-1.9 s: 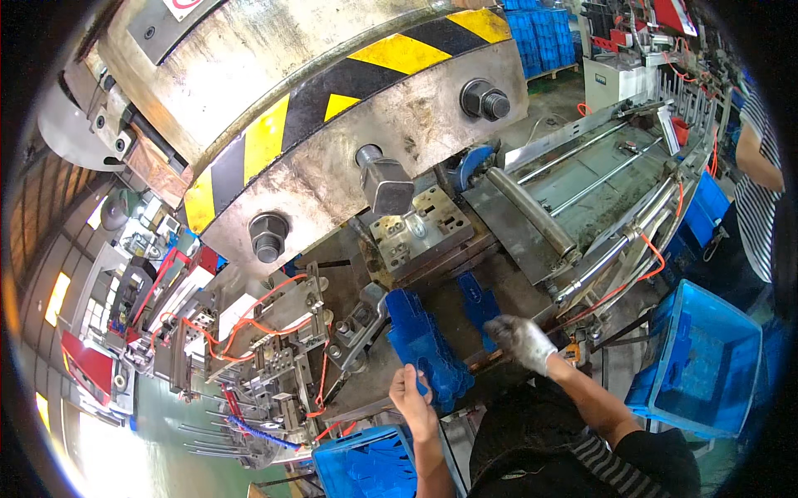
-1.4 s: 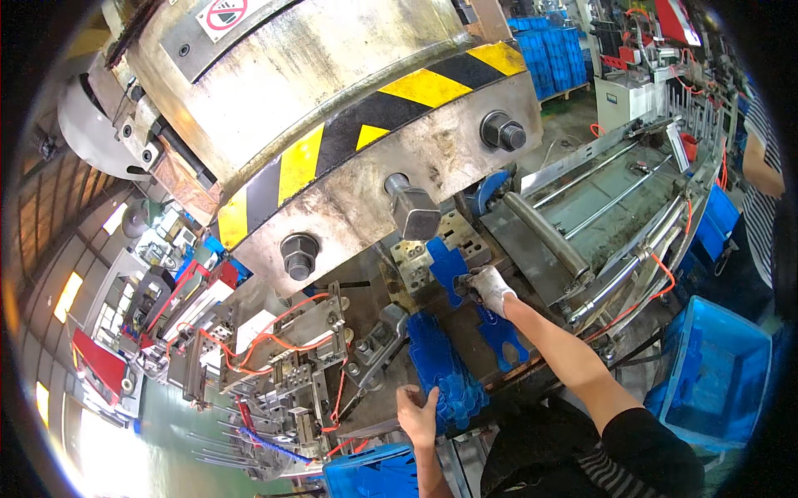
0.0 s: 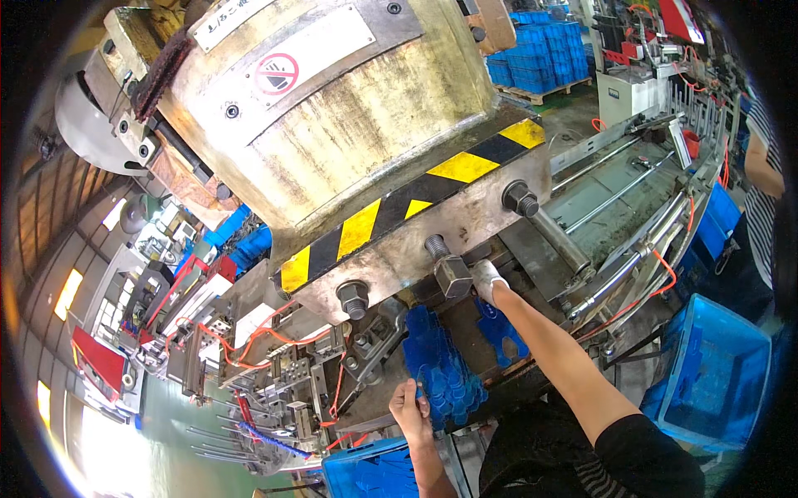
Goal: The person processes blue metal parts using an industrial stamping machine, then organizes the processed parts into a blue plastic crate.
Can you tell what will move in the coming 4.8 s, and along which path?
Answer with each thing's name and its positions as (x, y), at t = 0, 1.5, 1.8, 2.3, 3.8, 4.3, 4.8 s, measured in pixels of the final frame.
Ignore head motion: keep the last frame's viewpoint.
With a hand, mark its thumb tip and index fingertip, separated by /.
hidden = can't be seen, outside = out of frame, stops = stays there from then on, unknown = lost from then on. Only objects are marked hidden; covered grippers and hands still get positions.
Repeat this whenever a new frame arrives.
flat blue metal plate: (426, 351) (445, 259) (452, 256) (452, 264) (499, 322) stops
flat blue metal plate: hidden hidden hidden (429, 350) (431, 296) (444, 261) (442, 260)
left hand: (409, 381)/(418, 387) (436, 382)/(422, 387) (436, 380)/(421, 385) (416, 384)/(421, 388) (440, 365)/(443, 366) (435, 379)/(420, 384) (433, 380)/(420, 386)
right hand: (476, 285)/(474, 282) (464, 284)/(460, 281) (469, 281)/(467, 279) (470, 286)/(468, 281) (463, 328)/(459, 326) (470, 283)/(470, 282) (463, 277)/(467, 277)

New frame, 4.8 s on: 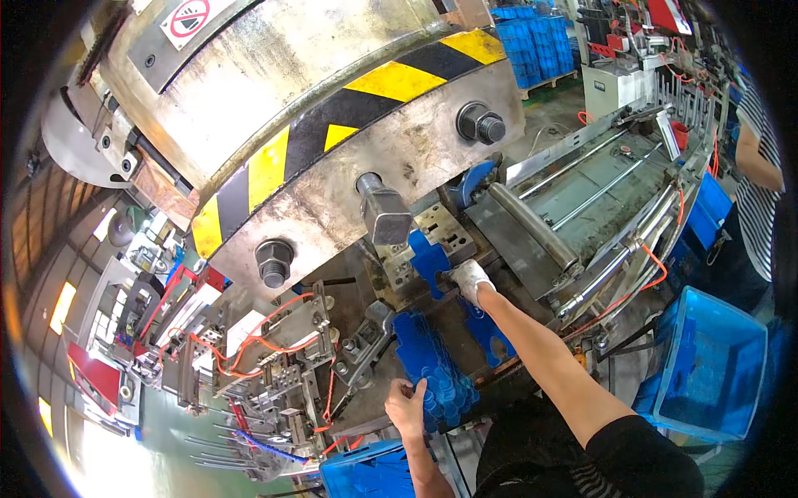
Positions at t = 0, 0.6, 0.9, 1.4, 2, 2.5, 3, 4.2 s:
flat blue metal plate: (429, 261) (433, 262) (430, 264) (432, 261) (437, 269) (443, 279) (484, 328) (484, 328)
flat blue metal plate: hidden hidden hidden hidden (413, 357) (414, 349) (402, 343) (432, 260)
left hand: (423, 383)/(411, 390) (420, 383)/(411, 391) (420, 384)/(409, 391) (419, 384)/(409, 388) (401, 386)/(408, 390) (408, 384)/(415, 388) (405, 383)/(413, 387) (424, 382)/(409, 389)
right hand: (451, 278)/(454, 278) (470, 282)/(466, 279) (461, 285)/(464, 281) (453, 282)/(459, 280) (463, 285)/(462, 279) (452, 280)/(452, 280) (499, 346)/(510, 326) (445, 281)/(453, 283)

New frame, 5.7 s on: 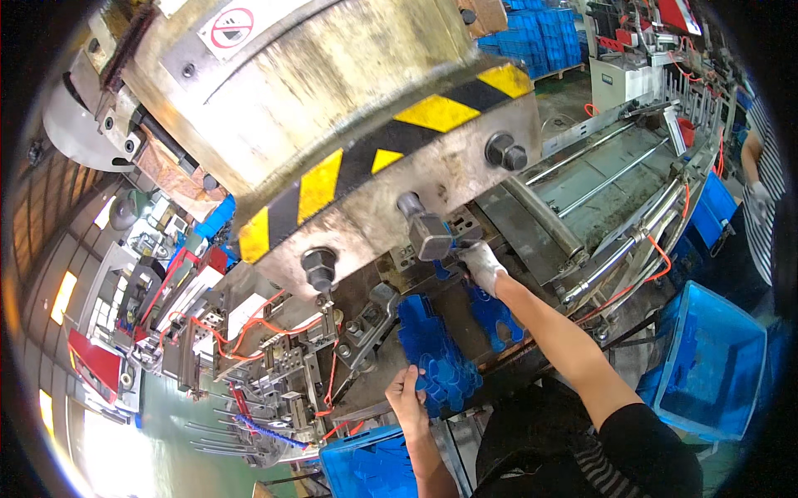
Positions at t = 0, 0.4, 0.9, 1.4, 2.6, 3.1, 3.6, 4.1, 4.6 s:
flat blue metal plate: (444, 263) (499, 318) (499, 318) (499, 318) (499, 318) (499, 318) hidden hidden hidden
flat blue metal plate: (421, 335) (422, 326) (427, 264) (434, 246) (441, 269) (450, 263) (492, 299) (490, 314) (490, 314)
flat blue metal plate: hidden hidden hidden hidden hidden (424, 337) (413, 335) (413, 300) (430, 245)
left hand: (411, 368)/(420, 375) (411, 362)/(419, 369) (424, 355)/(427, 361) (429, 369)/(412, 372) (413, 375)/(409, 381) (409, 368)/(405, 375) (396, 374)/(406, 380) (424, 354)/(435, 359) (416, 372)/(402, 375)
right hand: (464, 269)/(461, 270) (516, 320)/(520, 309) (453, 290)/(451, 281) (447, 264)/(452, 268) (460, 267)/(460, 269) (466, 264)/(464, 264) (513, 316)/(515, 310) (446, 327)/(441, 323) (455, 269)/(453, 268)

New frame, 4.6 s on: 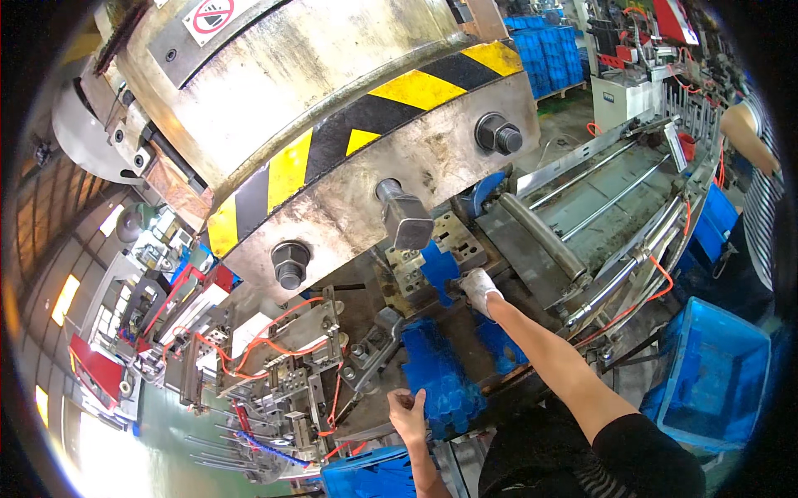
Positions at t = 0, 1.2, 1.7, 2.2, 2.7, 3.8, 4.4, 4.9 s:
flat blue metal plate: (439, 269) (453, 290) (474, 310) (508, 342) (508, 342) (508, 342) (508, 342) hidden
flat blue metal plate: hidden (431, 359) (424, 365) (421, 358) (446, 272) (444, 268) (472, 296) (500, 325)
left hand: (422, 392)/(408, 395) (424, 388)/(431, 395) (416, 391)/(423, 399) (414, 387)/(420, 397) (429, 381)/(423, 386) (422, 390)/(413, 392) (419, 392)/(424, 398) (413, 390)/(420, 396)
right hand: (462, 291)/(461, 291) (470, 292)/(471, 290) (456, 297)/(456, 295) (521, 339)/(532, 327) (464, 298)/(461, 292) (467, 291)/(463, 289) (467, 293)/(464, 294) (516, 335)/(516, 332)

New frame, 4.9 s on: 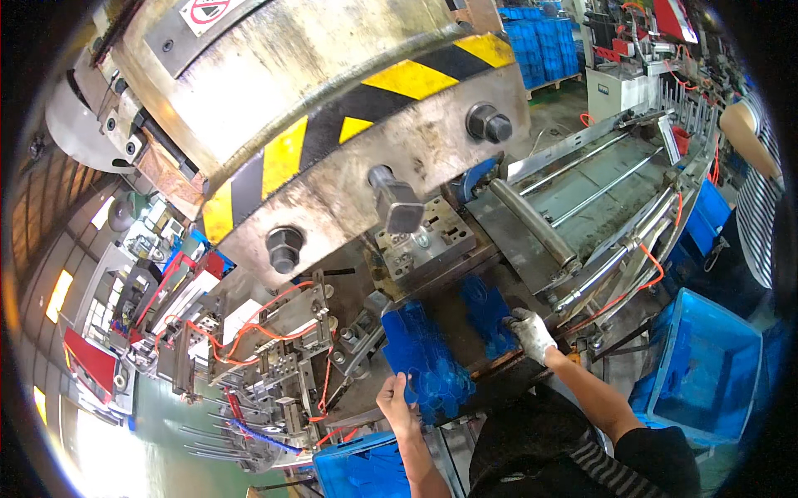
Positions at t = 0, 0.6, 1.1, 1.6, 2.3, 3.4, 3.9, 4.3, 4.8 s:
flat blue metal plate: (487, 311) (489, 332) (489, 332) (489, 332) (489, 332) hidden hidden hidden hidden
flat blue metal plate: (405, 347) (437, 273) (428, 256) (430, 255) hidden (489, 329) stops
flat blue metal plate: hidden hidden hidden hidden (418, 347) (436, 261) (432, 252) (428, 254) (438, 272)
left hand: (402, 376)/(409, 382) (414, 369)/(410, 369) (420, 378)/(399, 377) (418, 380)/(406, 381) (411, 377)/(416, 379) (418, 366)/(412, 369) (427, 384)/(403, 384) (422, 391)/(407, 390) (404, 384)/(406, 392)
right hand: (504, 322)/(504, 318) (451, 296)/(448, 295) (442, 274)/(441, 276) (452, 276)/(449, 276) (460, 277)/(457, 274) (453, 290)/(444, 279) (451, 268)/(450, 272) (447, 276)/(444, 275) (459, 278)/(456, 279)

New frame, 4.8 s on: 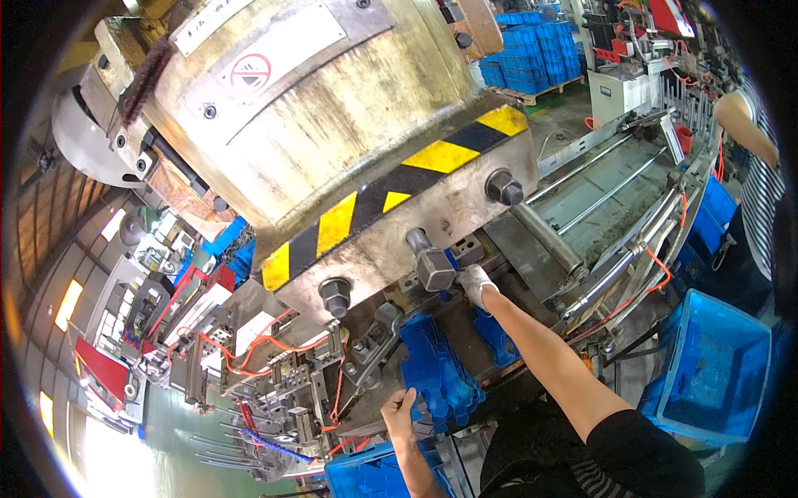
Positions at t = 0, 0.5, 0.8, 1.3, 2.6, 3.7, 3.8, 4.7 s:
flat blue metal plate: (446, 281) (444, 289) (484, 308) (500, 328) (500, 328) (500, 328) (500, 328) hidden
flat blue metal plate: (423, 364) (423, 357) (422, 354) (430, 342) (438, 264) (456, 280) (451, 278) (504, 341)
flat blue metal plate: hidden hidden hidden hidden hidden (436, 356) (433, 357) (442, 272)
left hand: (414, 393)/(417, 400) (416, 379)/(422, 385) (413, 386)/(418, 396) (429, 370)/(436, 375) (433, 398)/(419, 404) (428, 383)/(433, 392) (423, 386)/(429, 394) (429, 381)/(418, 384)
right hand: (468, 287)/(465, 288) (456, 283)/(459, 287) (505, 322)/(506, 321) (478, 367)/(467, 352) (468, 286)/(467, 286) (470, 283)/(466, 281) (462, 286)/(458, 284) (465, 295)/(462, 290)

